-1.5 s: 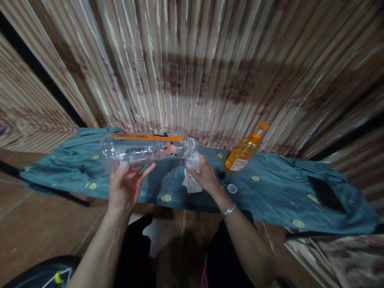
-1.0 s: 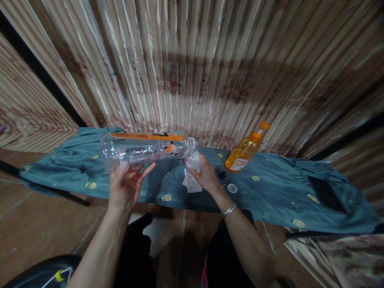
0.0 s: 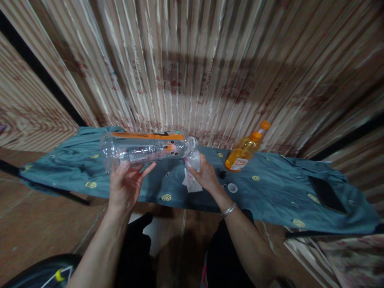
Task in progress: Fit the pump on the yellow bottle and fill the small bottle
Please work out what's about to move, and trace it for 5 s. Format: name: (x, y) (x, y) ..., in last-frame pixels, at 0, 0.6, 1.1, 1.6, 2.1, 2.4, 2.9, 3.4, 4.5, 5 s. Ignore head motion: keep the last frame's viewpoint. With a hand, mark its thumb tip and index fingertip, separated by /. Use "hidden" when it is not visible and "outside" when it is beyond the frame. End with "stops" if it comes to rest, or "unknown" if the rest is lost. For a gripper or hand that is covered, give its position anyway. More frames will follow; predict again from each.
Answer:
right hand: (189, 167)/(194, 152) (189, 167)/(194, 152) (189, 167)/(194, 152) (189, 167)/(195, 152) (189, 167)/(194, 153) (189, 167)/(194, 154) (188, 168)/(195, 151) (186, 169)/(198, 149) (189, 175)/(202, 154) (196, 176)/(203, 159)

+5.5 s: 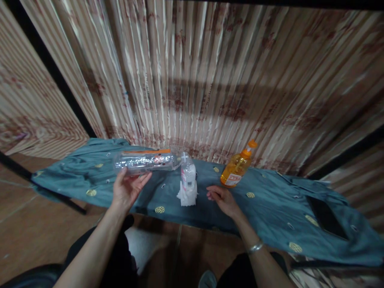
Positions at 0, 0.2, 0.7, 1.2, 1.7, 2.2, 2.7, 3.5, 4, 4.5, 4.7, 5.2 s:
large clear plastic bottle with orange label: (149, 161) (150, 161) (148, 161) (150, 152) (152, 152) (152, 151) (150, 151) (147, 152) stops
left hand: (129, 163)/(132, 164) (129, 164)/(131, 164) (129, 165)/(131, 164) (130, 153)/(131, 154) (134, 151)/(134, 154) (134, 151)/(133, 153) (132, 151)/(130, 153) (137, 157)/(129, 158) (137, 159)/(127, 159) (137, 159)/(129, 159) (137, 159)/(130, 160) (137, 159)/(131, 164)
right hand: (208, 190)/(206, 192) (206, 188)/(206, 192) (188, 180)/(202, 163) (180, 183)/(195, 162) (182, 182)/(192, 165) (184, 179)/(192, 166) stops

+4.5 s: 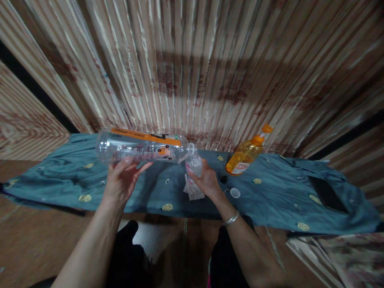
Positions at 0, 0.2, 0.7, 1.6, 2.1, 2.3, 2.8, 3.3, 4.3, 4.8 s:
left hand: (134, 157)/(123, 158) (134, 157)/(124, 159) (134, 158)/(127, 163) (135, 157)/(127, 159) (136, 157)/(128, 161) (135, 158)/(128, 162) (136, 158)/(129, 159) (139, 157)/(127, 156) (138, 157)/(129, 157) (138, 157)/(131, 159)

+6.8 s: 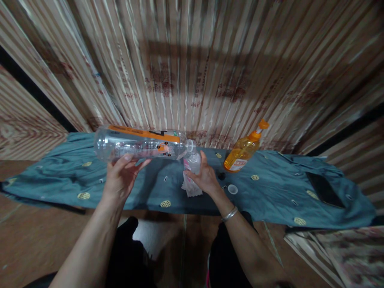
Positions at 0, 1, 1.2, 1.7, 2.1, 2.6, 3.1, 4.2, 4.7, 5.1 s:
right hand: (185, 172)/(197, 151) (191, 175)/(202, 154) (191, 184)/(203, 165) (185, 177)/(195, 163) (188, 175)/(194, 165) stops

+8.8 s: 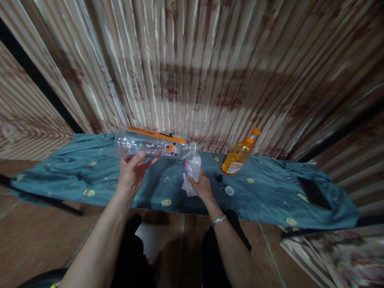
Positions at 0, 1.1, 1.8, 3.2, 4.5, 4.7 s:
right hand: (189, 177)/(193, 170) (189, 177)/(194, 170) (189, 177)/(194, 170) (197, 184)/(203, 167) (195, 178)/(202, 168) (188, 180)/(196, 167)

